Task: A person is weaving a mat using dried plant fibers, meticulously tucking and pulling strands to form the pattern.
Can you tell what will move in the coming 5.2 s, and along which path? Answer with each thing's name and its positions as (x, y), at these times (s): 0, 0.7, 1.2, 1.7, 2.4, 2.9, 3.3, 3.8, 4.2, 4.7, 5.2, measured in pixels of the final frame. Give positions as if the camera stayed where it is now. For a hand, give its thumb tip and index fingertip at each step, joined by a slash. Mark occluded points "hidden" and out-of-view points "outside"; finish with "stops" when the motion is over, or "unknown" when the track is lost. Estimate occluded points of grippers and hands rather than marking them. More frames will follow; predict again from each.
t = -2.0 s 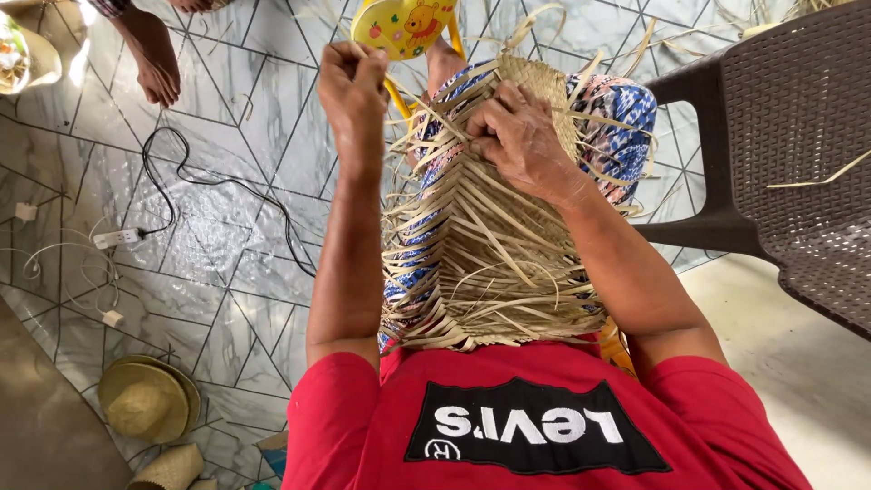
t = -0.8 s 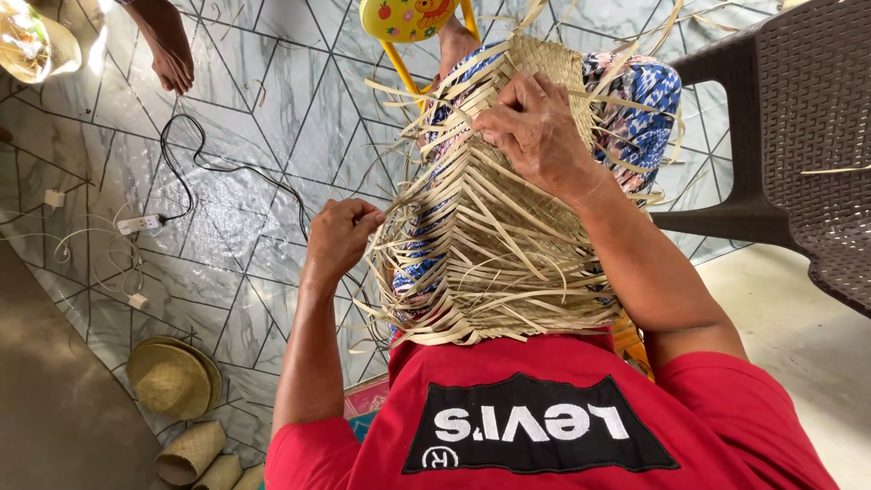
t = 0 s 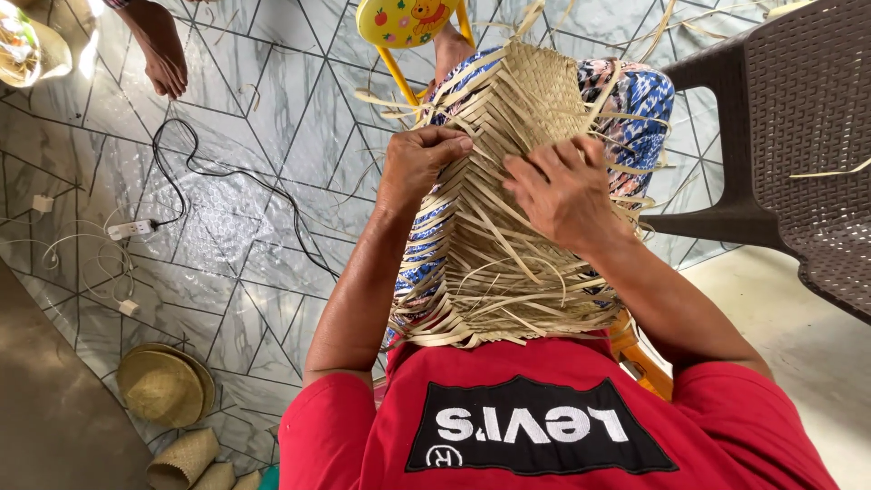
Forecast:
right hand: (506, 180)/(510, 163) (510, 156)/(515, 159) (477, 139)/(501, 141) (491, 148)/(497, 153) (482, 126)/(479, 119) (455, 122)/(466, 116) (470, 133)/(482, 139) (516, 120)/(513, 124) (512, 147)/(519, 152) (491, 124)/(515, 141) (501, 121)/(513, 126)

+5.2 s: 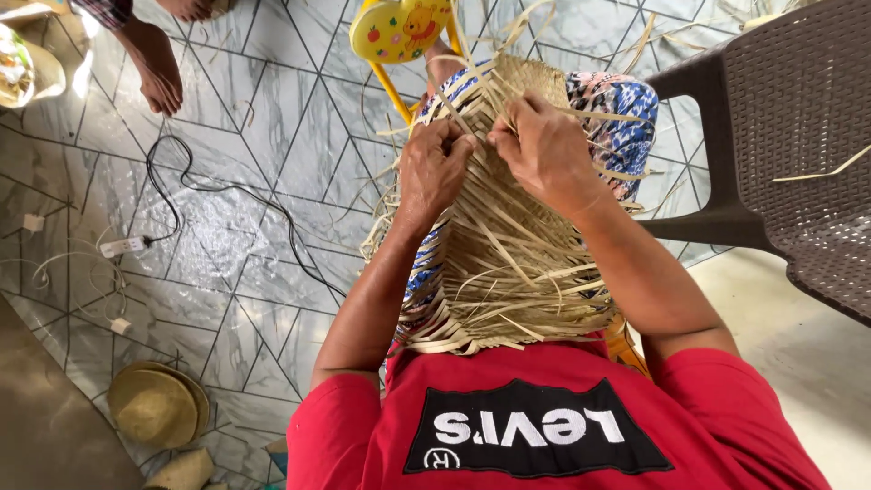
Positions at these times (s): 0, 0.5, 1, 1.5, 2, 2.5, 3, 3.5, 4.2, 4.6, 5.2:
left hand: (469, 142)/(460, 155) (476, 136)/(462, 147) (481, 132)/(470, 146) (420, 81)/(425, 96) (369, 132)/(381, 144) (444, 156)/(428, 153) (368, 111)/(336, 124) (463, 145)/(456, 133) (433, 92)/(427, 91) (321, 126)/(182, 85) (254, 171)/(176, 156)
right hand: (493, 130)/(506, 135) (645, 123)/(648, 97) (531, 199)/(524, 189) (485, 162)/(491, 129) (488, 139)/(482, 133) (482, 135)/(464, 132) (491, 128)/(476, 126) (490, 127)/(480, 127) (490, 142)/(477, 133) (496, 139)/(476, 131) (484, 136)/(468, 128)

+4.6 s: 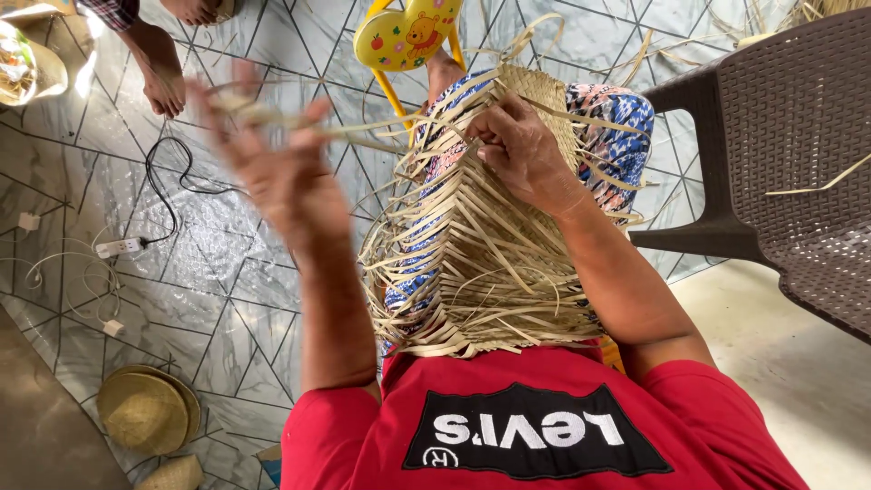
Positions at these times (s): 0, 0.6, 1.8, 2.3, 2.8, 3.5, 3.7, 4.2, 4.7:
partly woven straw mat: (490, 220) (487, 220) (500, 221) (501, 230) (505, 244) stops
left hand: (323, 127)/(187, 82) (254, 169)/(177, 151) (465, 149)/(465, 147) (465, 149)/(463, 142) (449, 159)/(446, 158) (444, 164)/(442, 163) (445, 162)/(443, 163) (446, 158)/(444, 159) (446, 156)/(446, 156)
right hand: (495, 145)/(475, 136) (482, 142)/(467, 133) (478, 158)/(489, 158) (476, 160)/(486, 156) (464, 174)/(475, 165) (460, 175)/(471, 169) (461, 175)/(471, 169) (464, 171)/(473, 165) (465, 169)/(476, 164)

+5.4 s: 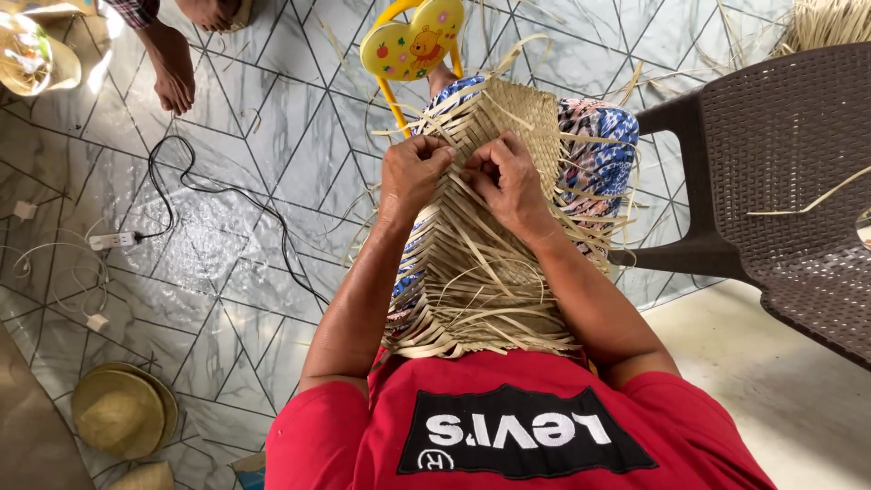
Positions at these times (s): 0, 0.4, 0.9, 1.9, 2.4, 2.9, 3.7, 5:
partly woven straw mat: (485, 226) (489, 227) (479, 222) (490, 230) (490, 224) (493, 224) (487, 224) (499, 240)
left hand: (452, 151)/(451, 149) (448, 153)/(446, 159) (448, 147)/(454, 147) (458, 143)/(458, 144) (464, 146)/(461, 149) (457, 145)/(449, 153) (438, 154)/(428, 158) (462, 166)/(465, 153)
right hand: (464, 168)/(473, 166) (457, 135)/(460, 132) (456, 156)/(471, 160) (478, 156)/(493, 155) (473, 135)/(485, 149) unknown

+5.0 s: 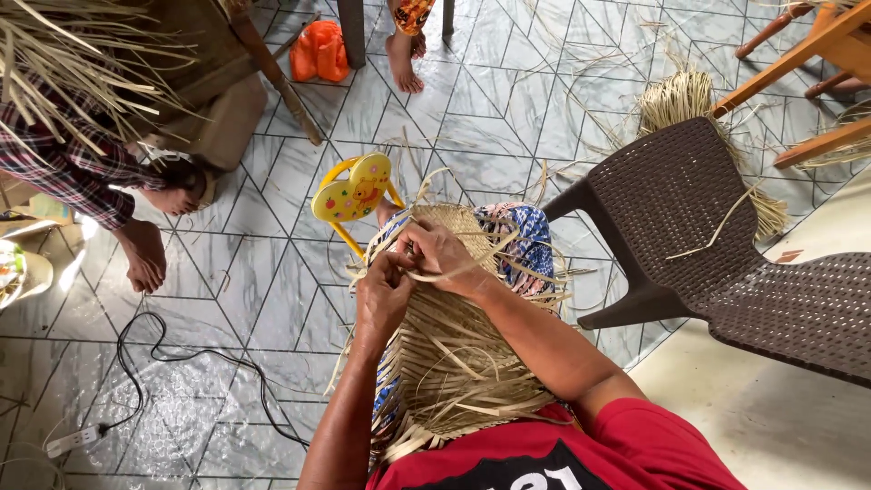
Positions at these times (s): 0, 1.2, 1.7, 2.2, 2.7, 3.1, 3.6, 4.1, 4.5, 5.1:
partly woven straw mat: (456, 329) (441, 317) (443, 317) (443, 320) (442, 315) (445, 313) (437, 314) stops
right hand: (400, 264)/(402, 251) (408, 255)/(404, 244) (413, 258)/(406, 247) (422, 241)/(418, 237) (416, 229)/(422, 233) (425, 215)/(428, 214) (404, 257)/(418, 253) (453, 224)/(447, 214) (434, 257)/(444, 256) (439, 253)/(444, 252)

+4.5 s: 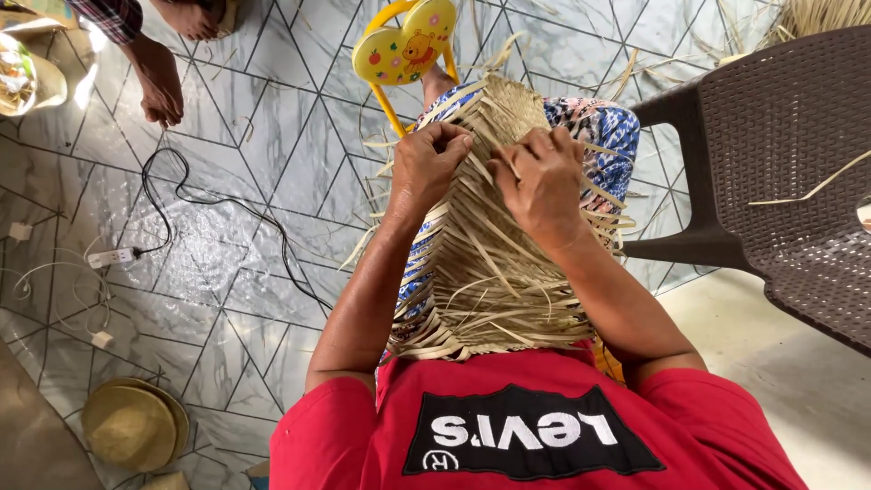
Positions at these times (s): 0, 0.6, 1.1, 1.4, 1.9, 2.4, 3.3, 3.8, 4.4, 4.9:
left hand: (468, 140)/(469, 136) (464, 143)/(469, 142) (472, 140)/(475, 140) (455, 144)/(454, 148) (453, 128)/(451, 153) (453, 153)/(454, 156) (441, 136)/(447, 136) (438, 148)/(427, 147) (464, 174)/(475, 164) (470, 149)/(447, 89)
right hand: (497, 157)/(508, 158) (503, 153)/(510, 153) (489, 144)/(498, 161) (563, 35)/(550, 57) (522, 101)/(571, 54) (481, 149)/(494, 163) (483, 128)/(477, 128) (477, 130)/(465, 128) (468, 132)/(467, 125) (471, 137)/(473, 130)

